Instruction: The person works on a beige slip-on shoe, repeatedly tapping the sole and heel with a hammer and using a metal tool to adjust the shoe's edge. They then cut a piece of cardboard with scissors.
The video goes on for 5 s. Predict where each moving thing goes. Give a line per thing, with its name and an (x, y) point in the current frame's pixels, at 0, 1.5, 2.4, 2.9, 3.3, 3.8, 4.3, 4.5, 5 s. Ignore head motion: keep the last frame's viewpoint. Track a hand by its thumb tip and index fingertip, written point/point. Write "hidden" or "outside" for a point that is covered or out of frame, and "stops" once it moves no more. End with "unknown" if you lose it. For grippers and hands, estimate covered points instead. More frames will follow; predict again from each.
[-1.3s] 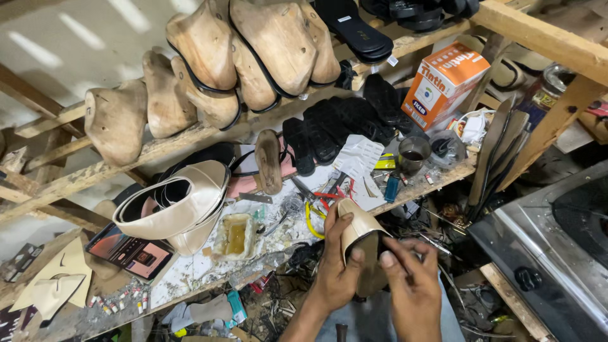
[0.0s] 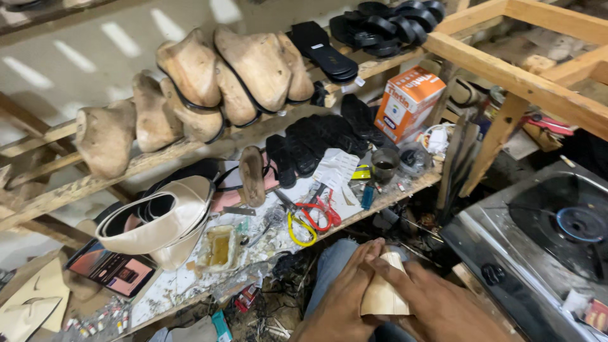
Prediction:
beige slip-on shoe on a wooden last: (384, 287) (596, 238) (353, 308) (351, 328) (354, 267) (352, 285) (346, 267) (348, 269) (357, 267)
metal lasting pliers: hidden hidden hidden hidden hidden outside outside (408, 340) (394, 295)
left hand: (390, 310)/(380, 242) (337, 272)/(343, 265) (328, 292)/(339, 286) (322, 301)/(337, 299) (346, 304)/(362, 290) (354, 293)/(355, 264) (348, 262)/(339, 233) (350, 262)/(341, 235) (361, 266)/(348, 241)
right hand: (401, 313)/(379, 262) outside (386, 293)/(375, 284) (379, 296)/(367, 297) (386, 240)/(381, 245) (371, 283)/(355, 261) outside outside (394, 311)/(396, 297)

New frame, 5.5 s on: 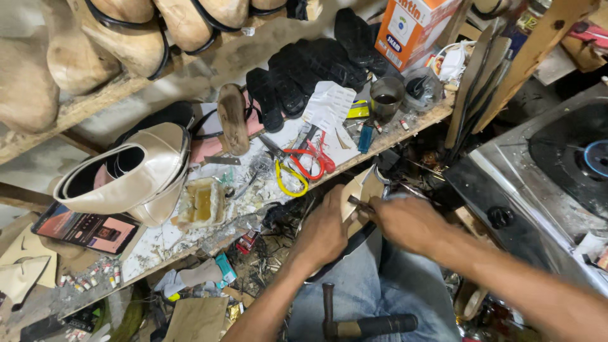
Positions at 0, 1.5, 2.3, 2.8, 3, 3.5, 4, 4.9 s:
beige slip-on shoe on a wooden last: (353, 211) (342, 222) (342, 220) (352, 223) (355, 223) (384, 252) (356, 253) outside
metal lasting pliers: (365, 207) (358, 239) (344, 245) (351, 251) (374, 251) (375, 310) stops
left hand: (354, 218)/(339, 189) (328, 252)/(318, 227) (312, 259)/(311, 227) (331, 242)/(324, 221) (332, 257)/(321, 222) (338, 297)/(343, 253) (310, 246)/(336, 232) (389, 236)/(391, 217)
right hand: (364, 214)/(378, 212) (356, 261)/(360, 251) (361, 268)/(353, 250) (378, 280)/(362, 266) (390, 288)/(389, 274) (434, 272)/(412, 249) (383, 322)/(410, 268) outside

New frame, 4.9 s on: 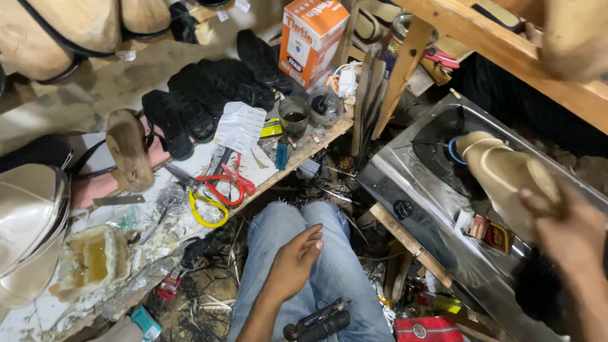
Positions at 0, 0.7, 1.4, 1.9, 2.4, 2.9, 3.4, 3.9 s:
beige slip-on shoe on a wooden last: (508, 182) (491, 164) (309, 227) (329, 245) (338, 253) (342, 256) (344, 259) (334, 252)
metal lasting pliers: (317, 317) (317, 317) (313, 317) (355, 273) (340, 187) (342, 183) (347, 179) (347, 209)
left hand: (320, 245)/(320, 227) (323, 239)/(322, 223) (308, 196)/(291, 171) (336, 218)/(322, 193) (328, 212)/(329, 200) (331, 214)/(336, 202) (342, 220)/(339, 201) (318, 214)/(335, 205)
right hand: (525, 199)/(547, 189) (498, 171)/(499, 165) (328, 315)/(328, 297) (356, 273)/(351, 262) (347, 208)/(349, 185) (348, 213)/(354, 186) (352, 201)/(352, 192) (361, 232)/(364, 209)

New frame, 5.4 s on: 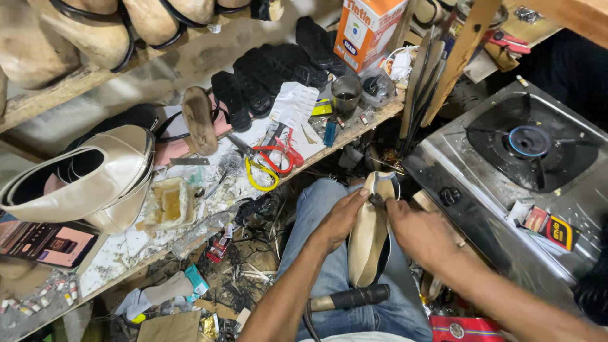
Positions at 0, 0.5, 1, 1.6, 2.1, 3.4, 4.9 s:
beige slip-on shoe on a wooden last: (371, 233) (384, 235) (375, 235) (371, 236) (377, 239) (377, 257) (330, 215)
metal lasting pliers: (379, 201) (393, 190) (392, 196) (384, 206) (392, 197) (395, 230) (354, 213)
left hand: (365, 193)/(380, 195) (383, 203)/(382, 193) (375, 193)/(384, 197) (371, 188)/(384, 193) (375, 198)/(381, 192) (372, 229)/(382, 208) (336, 221)/(329, 191)
right hand: (398, 215)/(398, 205) (419, 205)/(418, 204) (409, 220)/(404, 204) (404, 224)/(405, 215) (408, 213)/(408, 214) (400, 255)/(404, 244) (363, 240)/(354, 212)

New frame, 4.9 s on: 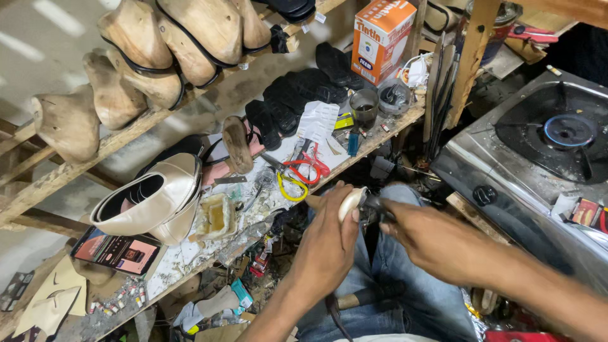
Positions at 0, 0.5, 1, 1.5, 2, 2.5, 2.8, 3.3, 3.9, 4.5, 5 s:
beige slip-on shoe on a wooden last: (350, 209) (336, 198) (343, 192) (352, 183) (347, 187) (348, 187) (342, 191) (334, 195) (332, 209) (326, 209) (336, 224)
metal lasting pliers: (374, 208) (353, 198) (362, 188) (367, 183) (365, 188) (359, 186) (360, 189) (352, 196) (344, 221) (338, 240) (335, 272)
left hand: (356, 214)/(347, 188) (329, 185)/(338, 172) (342, 187)/(340, 166) (349, 188)/(348, 163) (348, 181)/(353, 165) (345, 166)/(355, 160) (341, 184)/(344, 167) (335, 189)/(342, 177) (333, 204)/(338, 191) (321, 234)/(320, 218) (315, 266)/(309, 246)
right hand: (385, 232)/(376, 208) (369, 212)/(369, 201) (374, 210)/(371, 204) (383, 206)/(392, 200) (395, 208)/(379, 177) (373, 206)/(368, 185) (385, 202)/(369, 190) (370, 214)/(361, 193) (365, 240)/(353, 214) (367, 252)/(354, 228) (359, 284)/(341, 265)

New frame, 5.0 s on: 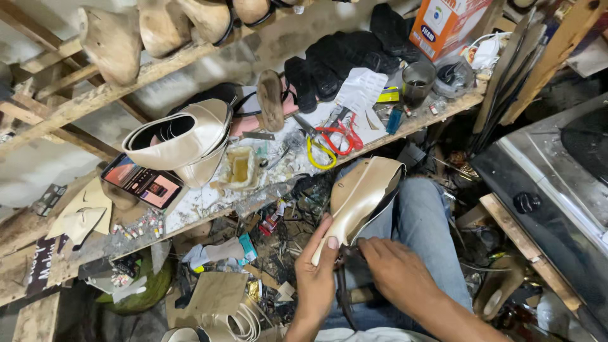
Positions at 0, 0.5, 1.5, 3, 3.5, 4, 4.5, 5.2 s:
beige slip-on shoe on a wooden last: (361, 201) (368, 212) (368, 206) (408, 199) (416, 207) (409, 219) (412, 223) (410, 225)
metal lasting pliers: (351, 249) (353, 267) (354, 253) (336, 111) stops
hammer with black-wrapped handle: (361, 294) (361, 294) (361, 294) (361, 294) (366, 300) (567, 325) (447, 236) (459, 230)
left hand: (332, 238)/(328, 218) (332, 251)/(332, 228) (344, 238)/(333, 216) (392, 121)/(434, 137) (405, 128)/(408, 139) (409, 153)/(408, 169) (414, 155)/(409, 172) (411, 162)/(406, 176)
right hand: (374, 265)/(359, 244) (370, 279)/(371, 275) (351, 265)/(356, 283) (429, 198)/(458, 182) (369, 309)/(370, 285) (576, 326)/(491, 309) (452, 228)/(432, 246) (465, 208)/(442, 219)

